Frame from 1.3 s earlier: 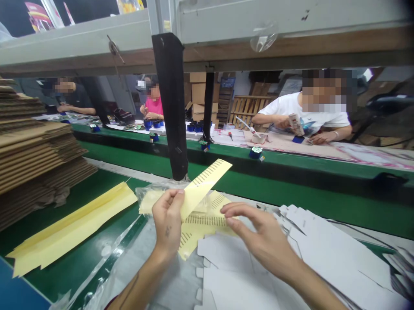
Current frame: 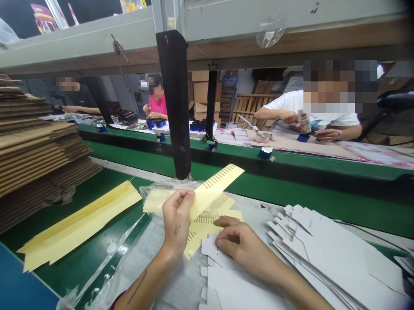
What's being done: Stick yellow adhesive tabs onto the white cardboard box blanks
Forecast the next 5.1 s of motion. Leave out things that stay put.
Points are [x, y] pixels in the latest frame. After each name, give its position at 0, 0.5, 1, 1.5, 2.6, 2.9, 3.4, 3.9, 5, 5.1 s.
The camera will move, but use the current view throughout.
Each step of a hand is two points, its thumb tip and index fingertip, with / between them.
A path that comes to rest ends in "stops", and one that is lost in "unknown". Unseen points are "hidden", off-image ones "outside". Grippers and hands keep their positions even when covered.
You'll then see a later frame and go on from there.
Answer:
yellow adhesive tab strip: [208, 192] [208, 191] [208, 192] [214, 195] [232, 222] [228, 229] [209, 203] [202, 193] stops
white cardboard box blank: [242, 282] [243, 281] [287, 254] hidden [345, 261] stops
left hand: [194, 189]/[195, 199] [194, 190]/[194, 199] [195, 190]/[195, 198] [200, 193]/[199, 201] [226, 221]/[232, 219] [223, 220]/[226, 231] [201, 198]/[202, 212] [190, 190]/[191, 206] stops
right hand: [218, 240]/[215, 249] [224, 244]/[214, 248] [258, 212]/[253, 175] unknown

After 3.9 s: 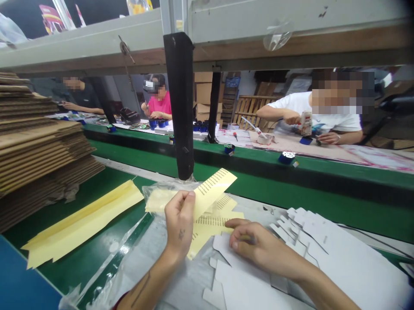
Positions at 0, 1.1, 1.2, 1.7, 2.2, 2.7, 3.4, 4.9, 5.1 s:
yellow adhesive tab strip: [206, 194] [207, 193] [207, 193] [206, 193] [207, 193] [208, 193] [213, 196] [216, 204] [217, 203]
white cardboard box blank: [252, 279] [252, 279] [252, 279] [263, 267] [268, 266] [304, 252] [348, 266] stops
left hand: [194, 191]/[195, 207] [196, 191]/[197, 206] [196, 191]/[197, 206] [195, 191]/[196, 205] [196, 191]/[197, 206] [197, 191]/[199, 206] [204, 194]/[204, 208] stops
right hand: [233, 245]/[233, 248] [234, 242]/[229, 248] [234, 241]/[228, 248] [239, 231]/[235, 240] [242, 231]/[238, 221] [306, 195]/[308, 167] unknown

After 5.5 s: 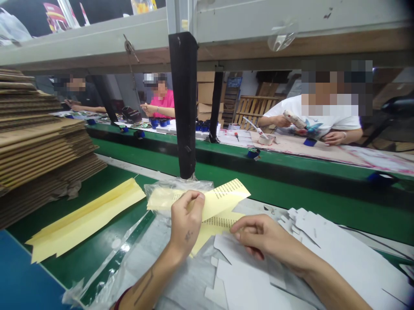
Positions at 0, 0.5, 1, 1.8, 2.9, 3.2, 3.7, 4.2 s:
white cardboard box blank: [252, 277] [252, 277] [252, 277] [252, 277] [252, 277] [252, 277] [257, 281] [263, 276]
right hand: [233, 233]/[231, 235] [231, 241]/[238, 250] [231, 242]/[236, 251] [232, 243]/[234, 253] [230, 244]/[239, 253] [231, 248]/[229, 247] [232, 245]/[231, 220] [238, 220]/[237, 204]

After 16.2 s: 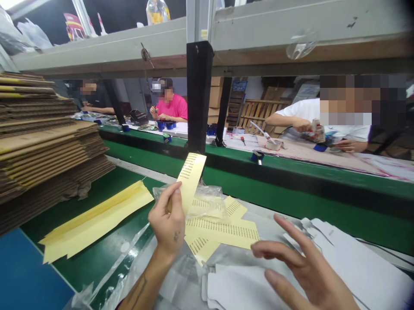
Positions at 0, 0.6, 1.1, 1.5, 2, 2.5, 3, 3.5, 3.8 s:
yellow adhesive tab strip: [188, 185] [220, 201] stops
stack of white box blanks: [246, 290] [227, 298] [222, 303] [221, 303] [226, 305] [226, 303] [223, 303] [225, 305] [225, 306]
left hand: [177, 191]/[180, 185] [207, 212]/[216, 205] stops

